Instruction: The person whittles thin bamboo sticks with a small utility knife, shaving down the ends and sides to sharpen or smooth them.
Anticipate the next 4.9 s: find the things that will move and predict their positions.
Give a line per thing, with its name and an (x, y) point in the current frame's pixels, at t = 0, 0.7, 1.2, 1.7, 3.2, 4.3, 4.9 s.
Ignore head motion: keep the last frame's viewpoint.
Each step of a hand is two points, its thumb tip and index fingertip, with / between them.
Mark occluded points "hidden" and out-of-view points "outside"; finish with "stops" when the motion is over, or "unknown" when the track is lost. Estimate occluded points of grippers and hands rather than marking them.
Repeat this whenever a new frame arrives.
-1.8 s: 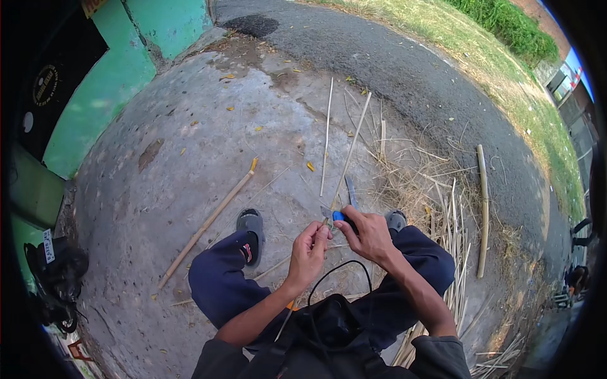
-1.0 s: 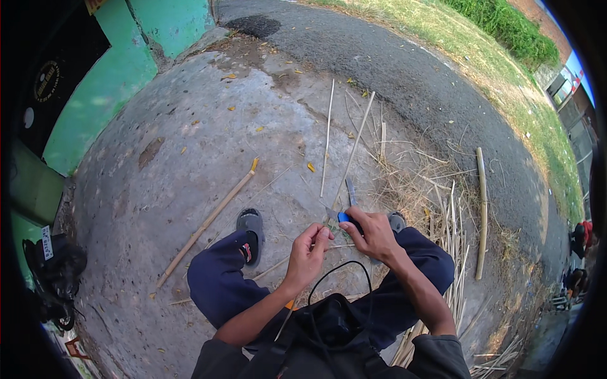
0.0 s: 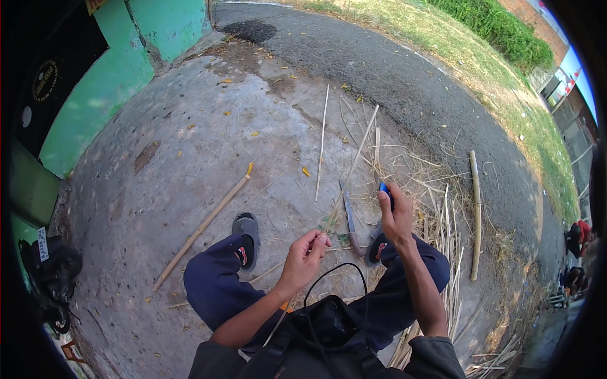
thin bamboo stick: (339, 199) (335, 200) (354, 217) (331, 214) (330, 204) (325, 221) (330, 202)
blue utility knife: (384, 189) (342, 213) (392, 164) (409, 188) (350, 197) (393, 187) (340, 218)
left hand: (326, 237)/(328, 247) (324, 234)/(325, 243) (333, 253)/(332, 261) (308, 250)/(313, 262) (317, 230)/(316, 240) (310, 246)/(316, 256) (322, 232)/(327, 240)
right hand: (379, 193)/(381, 192) (339, 219)/(348, 215) (386, 167)/(388, 168) (403, 194)/(407, 204) (345, 202)/(354, 200) (389, 184)/(391, 196) (336, 225)/(344, 220)

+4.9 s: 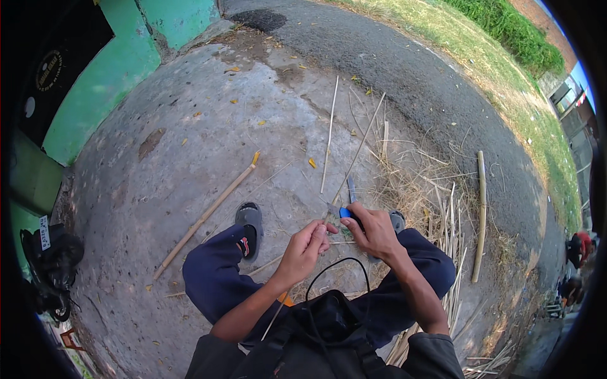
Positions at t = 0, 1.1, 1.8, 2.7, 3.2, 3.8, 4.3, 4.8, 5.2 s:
thin bamboo stick: (337, 197) (350, 216) (341, 200) (358, 214) (373, 214) (373, 220) (357, 215) (346, 204) (346, 202)
blue utility knife: (346, 213) (390, 172) (350, 214) (423, 158) (419, 172) (424, 175) (397, 190) (451, 179) (392, 198)
left hand: (328, 227)/(332, 236) (334, 240)/(332, 256) (332, 231)/(339, 239) (338, 248)/(339, 258) (342, 248)/(346, 263) (345, 250)/(348, 261) (334, 238)/(341, 250) (326, 231)/(332, 245) (332, 230)/(339, 243)
right hand: (342, 221)/(350, 215) (385, 177)/(390, 180) (345, 222)/(351, 213) (422, 158)/(419, 166) (412, 171)/(400, 166) (407, 174)/(405, 167) (382, 187)/(380, 189) (438, 171)/(435, 167) (371, 200)/(379, 180)

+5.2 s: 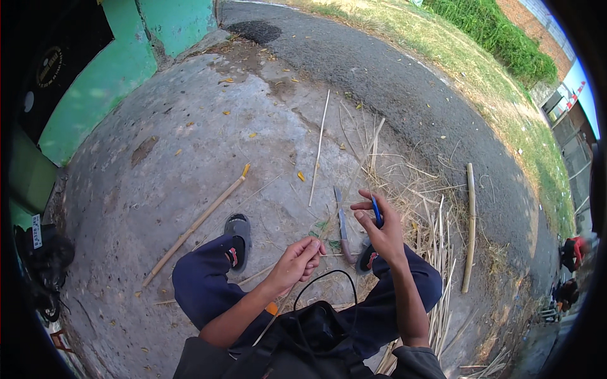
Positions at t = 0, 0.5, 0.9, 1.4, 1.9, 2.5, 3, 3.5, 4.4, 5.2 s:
thin bamboo stick: (331, 214) (335, 224) (324, 213) (336, 228) (351, 239) (347, 222) (333, 206) (380, 228) (414, 213) (406, 213)
blue utility knife: (377, 211) (366, 210) (332, 225) (369, 197) (411, 178) (396, 188) (397, 177) (432, 191) (453, 205) (464, 206)
left hand: (317, 242)/(323, 254) (323, 248)/(329, 253) (314, 245)/(316, 250) (319, 255)/(318, 261) (316, 271)/(314, 275) (313, 264)/(316, 273) (304, 247)/(307, 258) (362, 244)/(364, 264) (361, 265)/(357, 250) (276, 264)/(275, 254)
right hand: (355, 213)/(364, 194) (348, 210)/(344, 204) (327, 231)/(338, 226) (364, 200)/(373, 207) (412, 169)/(411, 179) (402, 169)/(398, 165) (392, 172)/(399, 160) (436, 183)/(422, 162) (449, 187)/(445, 177) (462, 188)/(456, 173)

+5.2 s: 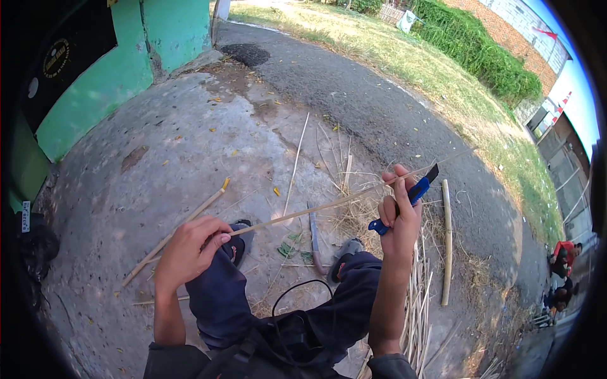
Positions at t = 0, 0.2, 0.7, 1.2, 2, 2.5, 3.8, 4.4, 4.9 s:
thin bamboo stick: (346, 199) (337, 209) (288, 222) (284, 242) (287, 236) (268, 246) (288, 245) (277, 276) (276, 251)
blue utility knife: (410, 197) (395, 199) (317, 223) (308, 242) (310, 235) (360, 188) (303, 246) (376, 186) (309, 244)
left hand: (233, 240)/(234, 233) (251, 241)/(244, 221) (271, 242)/(277, 234) (275, 253)/(276, 242) (274, 250)/(274, 246) (249, 269)/(253, 270) (281, 259)/(280, 265) (254, 299)/(255, 306) (266, 260)/(267, 271)
right hand: (405, 180)/(400, 167) (375, 183)/(373, 174) (308, 230)/(311, 210) (295, 247)/(307, 239) (295, 240)/(307, 233) (367, 186)/(362, 198) (298, 249)/(305, 239) (375, 188)/(376, 192) (306, 249)/(312, 239)

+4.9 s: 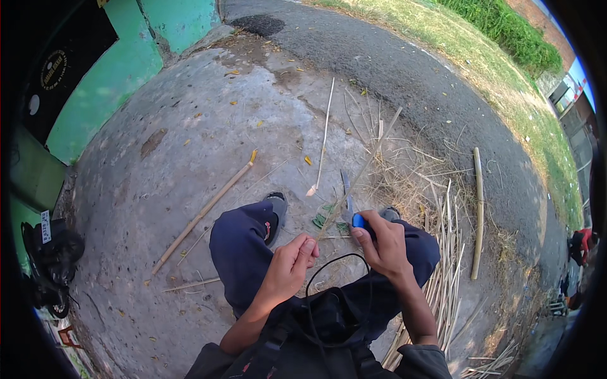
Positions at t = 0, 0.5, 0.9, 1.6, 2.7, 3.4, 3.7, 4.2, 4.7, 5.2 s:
thin bamboo stick: (322, 231) (329, 236) (332, 244) (323, 243) (334, 239) (334, 248) (326, 260) (289, 196) (235, 154) (276, 50)
blue utility knife: (358, 222) (347, 239) (371, 218) (442, 166) (357, 238) (364, 222) (403, 176) (431, 158) (399, 147) (376, 167)
left hand: (312, 242)/(313, 254) (323, 250)/(321, 264) (324, 257)/(321, 270) (301, 266)/(301, 280) (320, 255)/(323, 261) (324, 262)/(322, 264) (313, 280)/(311, 282) (276, 207)/(273, 213) (307, 161)/(305, 166) (309, 138)/(300, 118)
right hand: (355, 228)/(361, 216) (341, 249)/(348, 235) (366, 223)/(373, 211) (441, 162)/(425, 157) (347, 247)/(355, 233) (353, 230)/(362, 220) (399, 178)/(401, 176) (415, 158)/(441, 149) (386, 153)/(402, 145) (363, 166)/(359, 179)

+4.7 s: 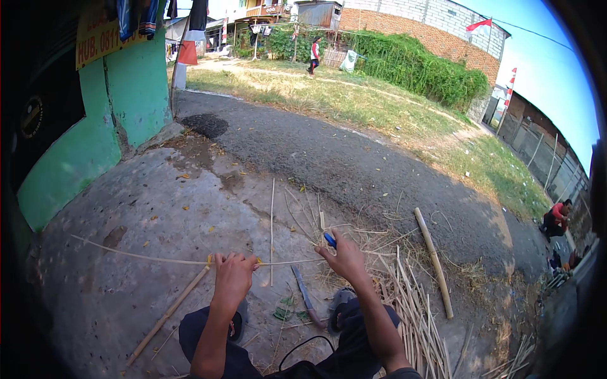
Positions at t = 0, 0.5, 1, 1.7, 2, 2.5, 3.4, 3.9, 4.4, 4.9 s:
thin bamboo stick: (194, 262) (219, 170) (274, 164) (244, 190) (250, 187) (322, 200) (320, 210) (320, 210) (350, 222) (313, 212)
blue utility knife: (330, 240) (312, 260) (294, 267) (298, 269) (313, 261) (334, 243) (304, 268) (304, 266) (383, 215) (301, 273)
left hand: (254, 266)/(253, 269) (251, 249)/(242, 236) (278, 258)/(275, 248) (265, 249)/(265, 245) (270, 255)/(273, 247) (297, 279)/(306, 275) (283, 274)/(286, 273) (284, 280)/(284, 273) (290, 293)/(292, 291) (280, 280)/(284, 278)
right hand: (319, 248)/(332, 236) (301, 263)/(300, 273) (288, 266)/(281, 281) (278, 281)/(278, 277) (293, 264)/(290, 261) (304, 246)/(309, 234) (297, 275)/(303, 266) (295, 271)/(307, 265) (383, 217)/(374, 230) (292, 278)/(301, 269)

